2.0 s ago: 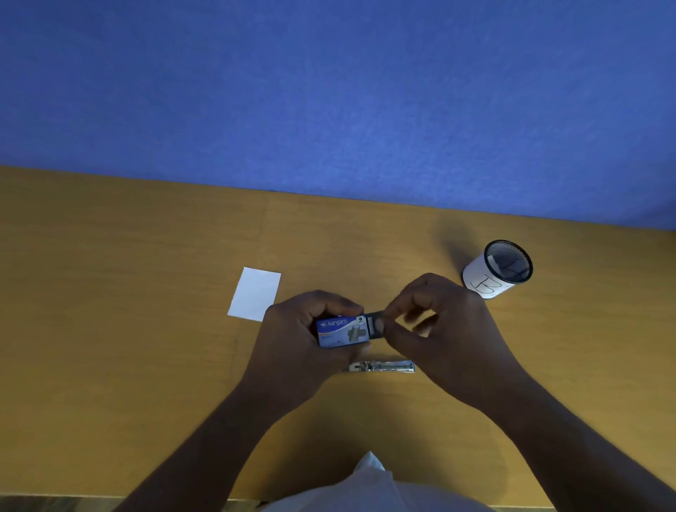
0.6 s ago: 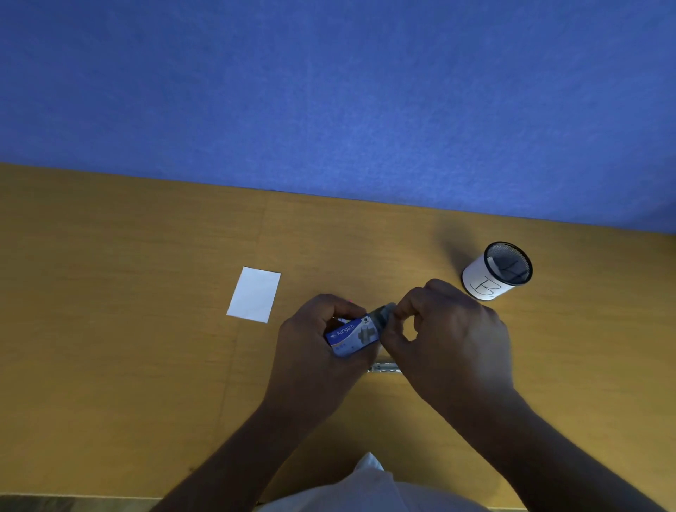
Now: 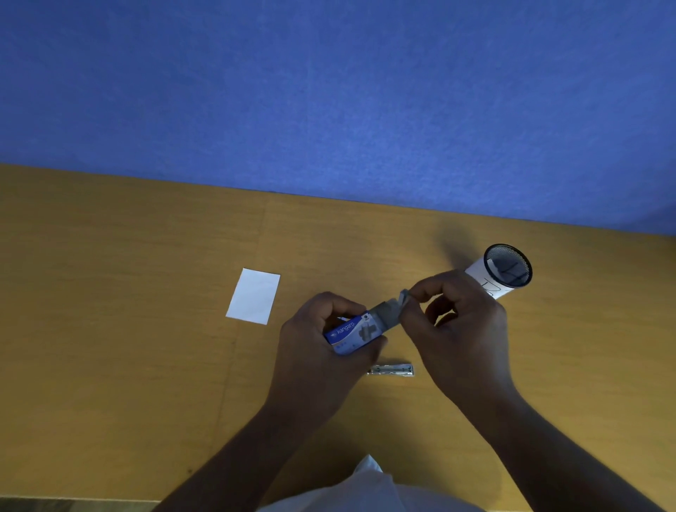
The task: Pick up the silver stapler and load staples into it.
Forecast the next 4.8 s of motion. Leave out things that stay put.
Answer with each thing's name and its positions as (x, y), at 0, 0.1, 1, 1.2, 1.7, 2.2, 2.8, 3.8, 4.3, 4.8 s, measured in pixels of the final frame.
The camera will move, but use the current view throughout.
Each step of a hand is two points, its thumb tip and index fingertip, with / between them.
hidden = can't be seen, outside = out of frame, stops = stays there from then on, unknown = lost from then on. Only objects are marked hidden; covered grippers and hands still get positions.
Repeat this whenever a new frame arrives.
small blue staple box: (356, 333) (357, 332) (357, 325) (353, 321) (352, 323) (375, 330) (387, 300) (381, 275) stops
short strip of staples: (404, 298) (407, 297) (426, 289) hidden hidden hidden hidden hidden (416, 356) (433, 363)
left hand: (385, 340)/(364, 311) (387, 340)/(366, 309) (388, 333)/(367, 303) (381, 331)/(364, 298) (379, 335)/(367, 302) (405, 349)/(398, 309) (372, 333)/(359, 286) (380, 385)/(380, 353) (373, 381)/(373, 373) (388, 390)/(399, 374)
right hand: (401, 300)/(407, 300) (405, 299)/(407, 296) (425, 289)/(412, 285) (422, 302)/(415, 297) (401, 308)/(382, 316) (397, 341)/(387, 336) (398, 307)/(394, 307) (406, 310)/(398, 302) (411, 358)/(410, 352) (437, 373)/(437, 363)

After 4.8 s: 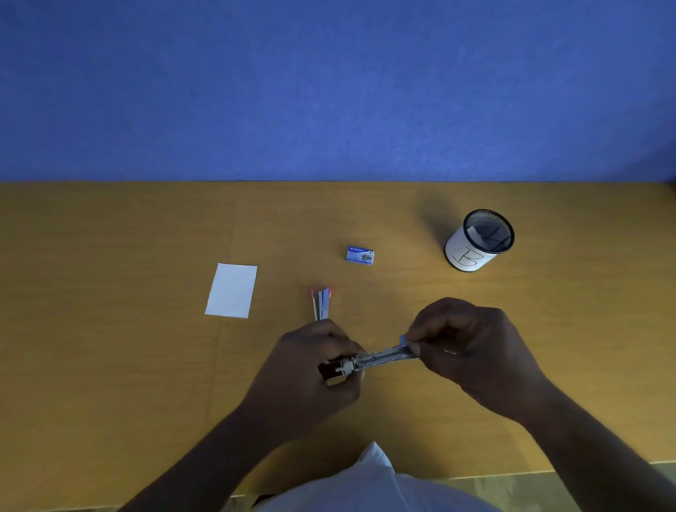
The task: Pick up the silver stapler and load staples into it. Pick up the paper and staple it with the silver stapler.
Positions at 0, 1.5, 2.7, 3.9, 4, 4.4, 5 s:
silver stapler: (367, 361) (359, 353) (372, 352) (395, 359) (394, 356) (402, 322) (384, 326)
left hand: (362, 374)/(373, 356) (346, 370)/(358, 358) (323, 358)/(342, 308) (386, 375)/(373, 331) (387, 374)/(372, 322) (304, 320)/(285, 282) (245, 300)/(207, 288)
right hand: (410, 350)/(406, 342) (422, 346)/(415, 335) (438, 340)/(426, 315) (382, 373)/(361, 350) (380, 372)/(359, 340) (398, 323)/(381, 296) (391, 302)/(361, 303)

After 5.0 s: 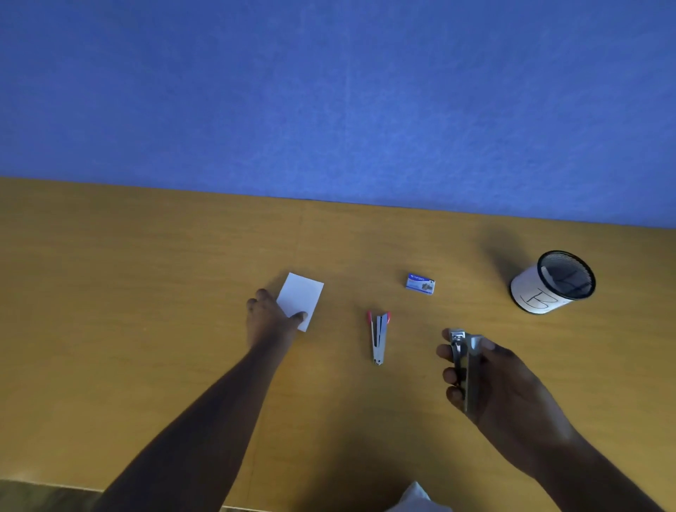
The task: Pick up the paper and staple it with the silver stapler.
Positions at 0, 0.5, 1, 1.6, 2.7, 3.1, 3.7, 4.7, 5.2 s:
silver stapler: (466, 367) (487, 355) (480, 354) (500, 363) (522, 343) (536, 340) (482, 383) (468, 393) (447, 387)
small white paper sheet: (299, 301) (336, 312) (410, 359) (429, 376) (449, 390) (444, 350) (423, 357) (446, 371) (435, 347)
left hand: (305, 316)/(271, 300) (348, 330)/(346, 327) (409, 358)/(414, 350) (385, 355)/(423, 361) (424, 338)/(421, 359) (422, 325)/(412, 328) (423, 323)/(411, 336) (445, 333)/(438, 339) (423, 320)/(420, 331)
right hand: (475, 344)/(436, 338) (440, 356)/(466, 369) (430, 362)/(443, 366) (459, 341)/(440, 354) (447, 357)/(470, 335) (473, 335)/(485, 335) (463, 347)/(436, 375) (453, 388)/(438, 389) (429, 413)/(428, 379)

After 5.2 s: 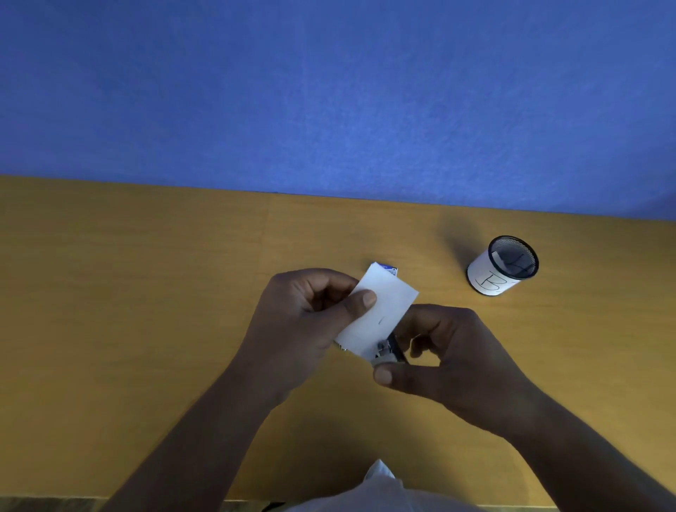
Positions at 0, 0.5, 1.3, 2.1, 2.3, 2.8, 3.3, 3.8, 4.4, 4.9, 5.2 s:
silver stapler: (392, 353) (400, 319) (393, 329) (397, 335) stops
small white paper sheet: (376, 312) (341, 319) (338, 331) (379, 336) (394, 333) (398, 328) (394, 327) (400, 328) (400, 308) (396, 302) (402, 310)
left hand: (371, 294)/(369, 304) (332, 303)/(337, 306) (331, 314)/(337, 317) (362, 333)/(377, 338) (428, 403)/(414, 310) (398, 308)/(403, 322) (352, 293)/(362, 316) (386, 283)/(400, 325) (369, 299)/(375, 304) (394, 305)/(397, 309) (375, 289)/(401, 300)
right hand: (376, 377)/(376, 347) (395, 336)/(409, 313) (392, 355)/(404, 329) (399, 298)/(367, 334) (391, 330)/(386, 336) (418, 315)/(396, 320) (402, 348)/(388, 337) (423, 321)/(395, 320) (408, 321)/(410, 308) (403, 302)/(396, 296) (423, 295)/(393, 286)

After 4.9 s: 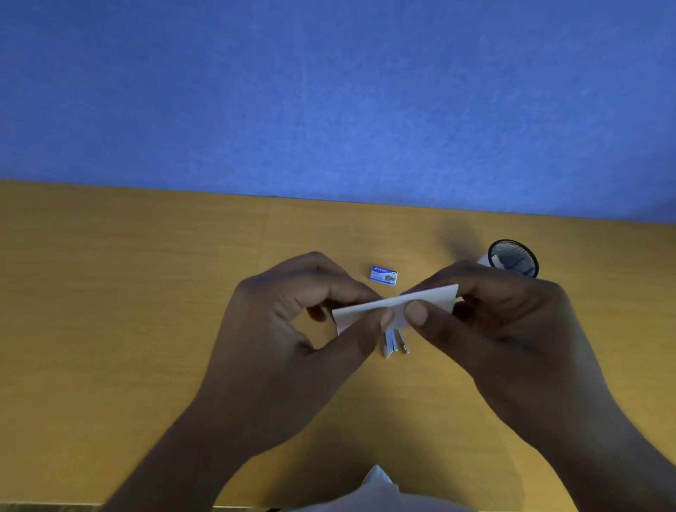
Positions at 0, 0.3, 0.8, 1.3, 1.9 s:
small white paper sheet: (395, 310) (401, 318) (409, 311) (422, 327) (437, 306)
left hand: (393, 313)/(397, 317) (374, 296)/(401, 307) (389, 306)/(389, 302) (392, 305)/(411, 309) (410, 311)/(411, 291)
right hand: (402, 310)/(395, 304) (422, 303)/(392, 293) (419, 312)/(419, 295) (425, 321)/(414, 314) (442, 304)/(438, 292)

